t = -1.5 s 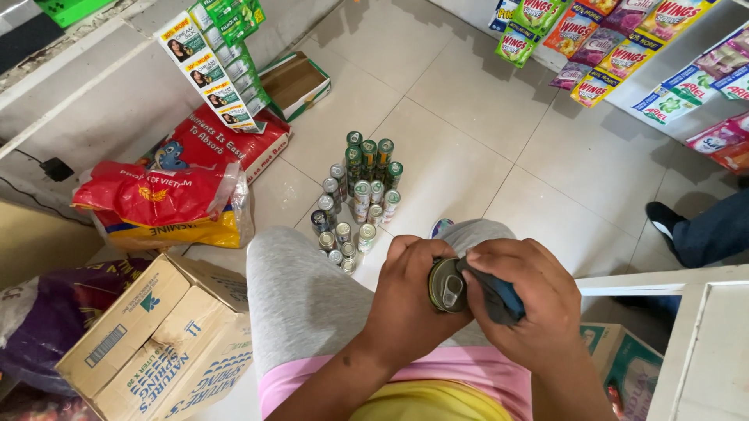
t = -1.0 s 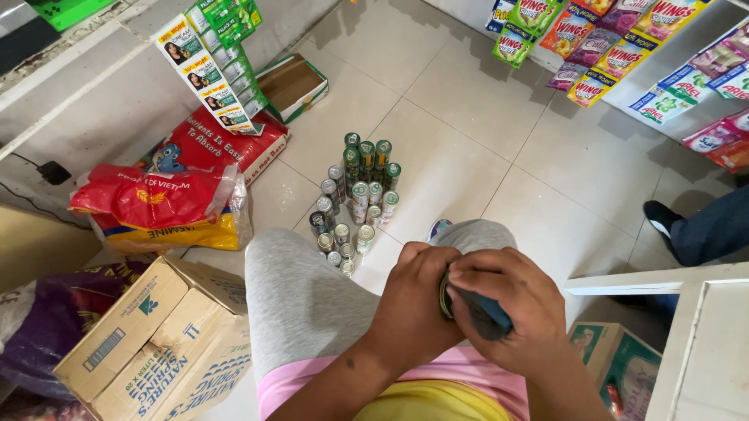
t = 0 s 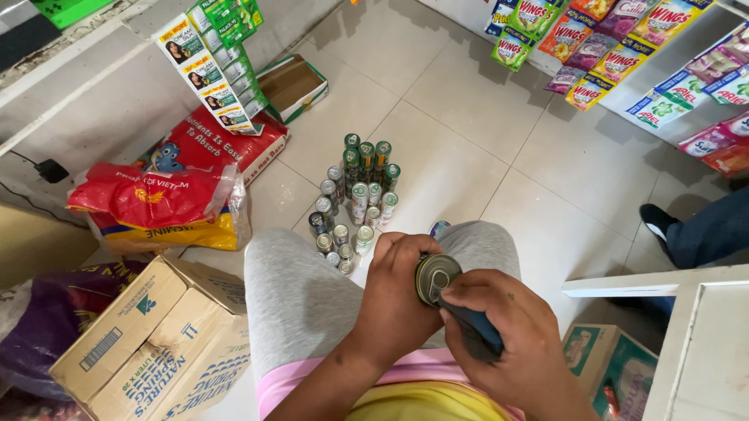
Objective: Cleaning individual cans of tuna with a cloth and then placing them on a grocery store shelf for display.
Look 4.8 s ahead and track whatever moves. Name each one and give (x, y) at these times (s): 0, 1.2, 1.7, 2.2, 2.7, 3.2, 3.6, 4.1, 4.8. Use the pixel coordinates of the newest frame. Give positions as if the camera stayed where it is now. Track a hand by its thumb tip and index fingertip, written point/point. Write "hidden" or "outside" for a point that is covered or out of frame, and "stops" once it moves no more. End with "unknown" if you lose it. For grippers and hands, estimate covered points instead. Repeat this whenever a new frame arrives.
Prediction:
green Fresca tuna can: (435, 278) (437, 277) (432, 276) (445, 285) (445, 288) (437, 277) (432, 277) (445, 291) (436, 283)
dark grey, blue and green cloth: (475, 327) (489, 302) (472, 328) (490, 289) (486, 294) (474, 329) (470, 329) (488, 299) (480, 301)
left hand: (452, 289)/(436, 250) (459, 292)/(439, 249) (448, 284)/(430, 247) (471, 306)/(451, 257) (470, 305)/(453, 257) (447, 288)/(437, 249) (446, 286)/(432, 250) (474, 308)/(455, 260) (462, 298)/(444, 253)
right hand: (442, 319)/(452, 294) (458, 287)/(474, 267) (437, 311)/(449, 289) (460, 272)/(473, 253) (455, 280)/(468, 261) (437, 311)/(454, 289) (433, 314)/(449, 289) (459, 279)/(472, 258) (448, 291)/(463, 270)

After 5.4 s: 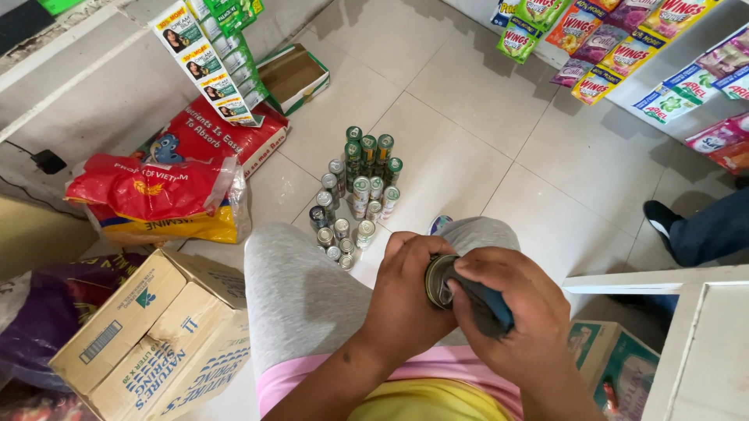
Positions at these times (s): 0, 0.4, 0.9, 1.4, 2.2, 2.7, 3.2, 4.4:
dark grey, blue and green cloth: (485, 304) (484, 304) (513, 314) (510, 332) (480, 315) (481, 305) (486, 299) (481, 332)
left hand: (465, 292)/(448, 250) (462, 291)/(442, 248) (474, 301)/(447, 250) (473, 291)/(441, 242) (454, 289)/(449, 257) (449, 283)/(429, 248) (453, 280)/(435, 250) (452, 280)/(439, 249)
right hand: (451, 288)/(464, 265) (447, 290)/(462, 269) (467, 300)/(481, 276) (476, 307)/(501, 289) (445, 283)/(459, 274) (451, 280)/(468, 271) (453, 276)/(472, 266) (446, 304)/(469, 299)

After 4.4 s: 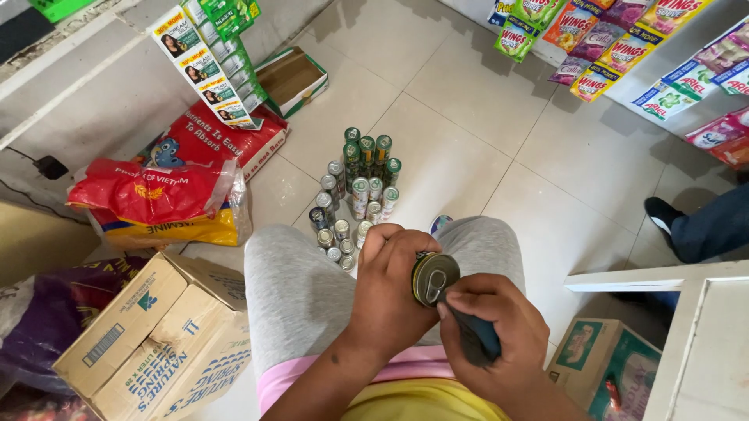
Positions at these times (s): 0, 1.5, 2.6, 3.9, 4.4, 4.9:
dark grey, blue and green cloth: (475, 332) (473, 330) (509, 296) (520, 333) (484, 342) (486, 315)
left hand: (447, 280)/(433, 249) (444, 285)/(431, 250) (460, 295)/(440, 250) (452, 287)/(424, 245) (446, 280)/(432, 247) (448, 277)/(429, 241)
right hand: (441, 305)/(463, 299) (441, 301)/(462, 296) (471, 274)/(493, 262) (490, 309)/(522, 296) (449, 323)/(450, 306) (456, 286)/(459, 284)

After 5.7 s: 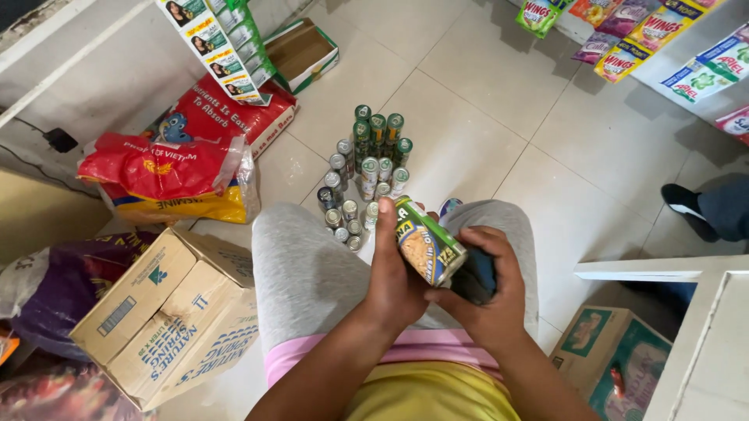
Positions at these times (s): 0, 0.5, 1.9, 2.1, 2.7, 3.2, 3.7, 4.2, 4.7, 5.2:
green Fresca tuna can: (427, 242) (453, 242) (412, 166) (419, 133) outside outside outside outside outside outside
dark grey, blue and green cloth: (474, 275) (505, 272) (448, 197) (450, 171) (567, 21) outside outside outside outside outside
left hand: (378, 202)/(421, 211) (415, 213)/(462, 218) (425, 190)/(395, 147) (430, 159)/(412, 124) unknown
right hand: (427, 299)/(465, 237) (451, 272)/(498, 237) (421, 212)/(424, 174) (421, 182)/(426, 152) (569, 32)/(569, 7) outside outside outside outside outside

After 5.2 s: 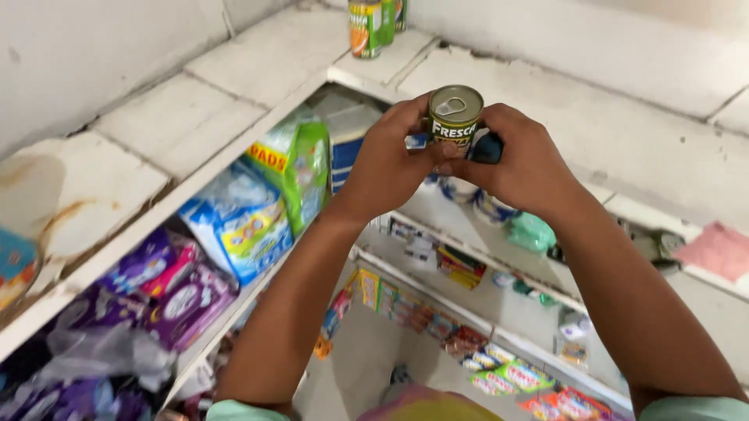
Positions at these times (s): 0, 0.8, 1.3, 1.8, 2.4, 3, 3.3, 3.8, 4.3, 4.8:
green Fresca tuna can: (454, 122) outside outside outside outside outside outside outside hidden hidden
dark grey, blue and green cloth: (486, 147) outside outside outside outside (511, 4) (503, 11) (476, 31) (382, 193) (231, 392)
left hand: (454, 154)/(446, 100) (482, 26)/outside (485, 19)/outside (479, 18)/outside (479, 18)/outside (475, 5)/outside (469, 20)/outside (477, 28)/(475, 6) (374, 209)/(369, 179) (197, 384)/(200, 383)
right hand: (448, 174)/(466, 137) (484, 13)/outside outside outside outside (493, 2)/outside (483, 15)/(491, 12) (496, 3)/(493, 14) (391, 155)/(374, 172) (238, 369)/(216, 360)

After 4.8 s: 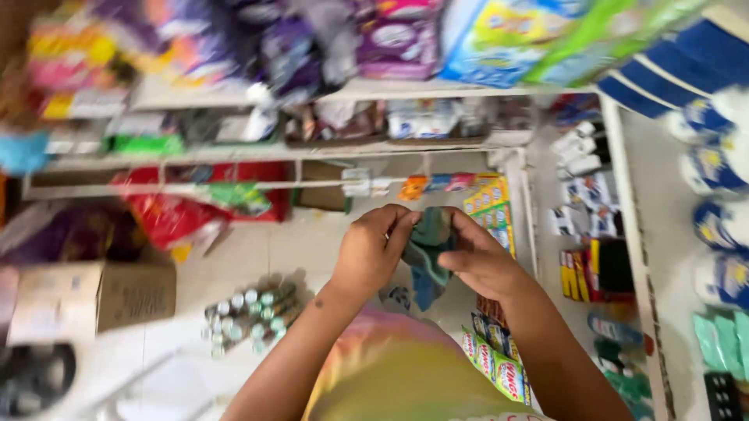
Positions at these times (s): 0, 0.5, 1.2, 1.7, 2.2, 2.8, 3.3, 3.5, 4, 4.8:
dark grey, blue and green cloth: (428, 251) (242, 375) (126, 416) (79, 362) (128, 367) outside outside (113, 407) (154, 408) outside
left hand: (416, 220)/(414, 218) (220, 395)/(221, 371) (101, 413)/(123, 387) (65, 356)/(79, 336) (105, 346)/(128, 325) outside/(57, 401) outside/(56, 411) (90, 385)/(99, 378) (136, 390)/(175, 369) outside/(212, 409)
right hand: (456, 250)/(435, 215) (245, 342)/(248, 336) (120, 418)/(120, 377) (79, 360)/(71, 332) (151, 373)/(178, 342) outside/(202, 420) outside (157, 410)/(164, 399) outside/(182, 401) outside/(228, 409)

